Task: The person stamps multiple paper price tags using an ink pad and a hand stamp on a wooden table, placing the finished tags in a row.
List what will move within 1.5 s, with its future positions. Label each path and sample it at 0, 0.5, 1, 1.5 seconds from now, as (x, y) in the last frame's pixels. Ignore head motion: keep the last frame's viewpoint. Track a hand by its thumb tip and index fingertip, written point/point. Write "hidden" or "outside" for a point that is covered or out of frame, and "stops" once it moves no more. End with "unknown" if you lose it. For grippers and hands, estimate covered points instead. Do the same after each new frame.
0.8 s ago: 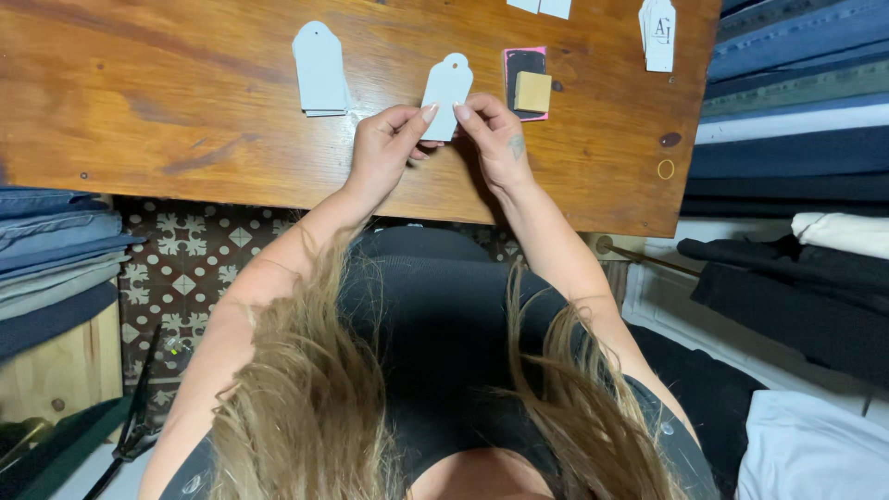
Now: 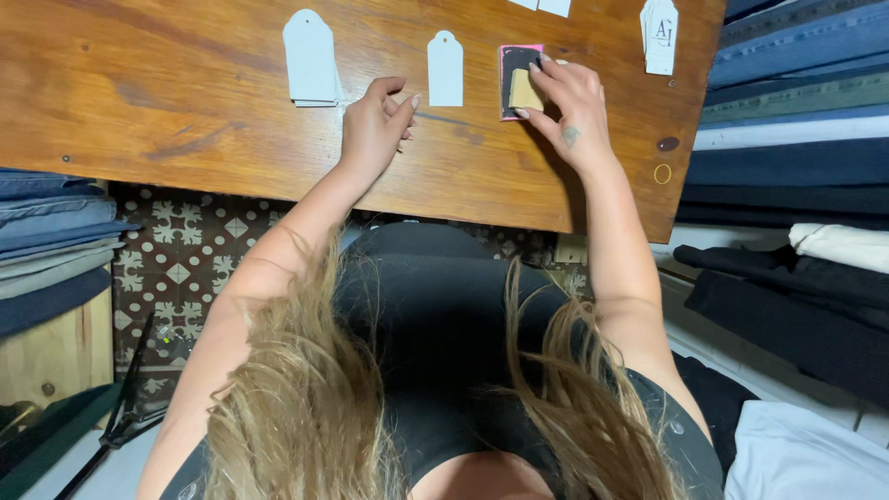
wooden hand stamp: (526, 90) (521, 83) (447, 74) (443, 71)
left hand: (421, 99)/(411, 84) (415, 114)/(407, 100) (418, 116)/(413, 107) (421, 120)/(417, 110)
right hand: (513, 109)/(528, 67) (516, 108)/(518, 71) (440, 102)/(438, 54) (437, 100)/(435, 54)

